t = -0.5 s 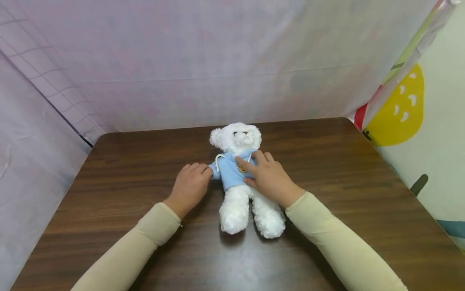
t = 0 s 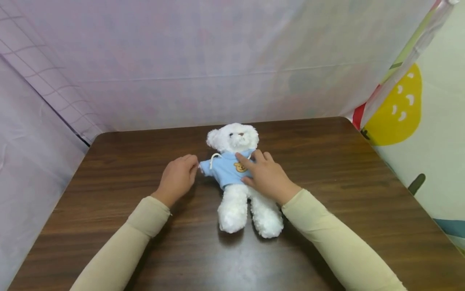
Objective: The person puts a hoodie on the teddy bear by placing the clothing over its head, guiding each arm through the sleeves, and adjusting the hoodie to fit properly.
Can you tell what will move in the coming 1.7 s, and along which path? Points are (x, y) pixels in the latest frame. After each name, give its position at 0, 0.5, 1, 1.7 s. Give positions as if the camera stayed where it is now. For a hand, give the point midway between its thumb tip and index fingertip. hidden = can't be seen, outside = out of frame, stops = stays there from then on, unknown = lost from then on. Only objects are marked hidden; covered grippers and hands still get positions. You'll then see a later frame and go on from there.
left hand: (205, 168) (215, 172) stops
right hand: (245, 167) (247, 166) (250, 161) (272, 160)

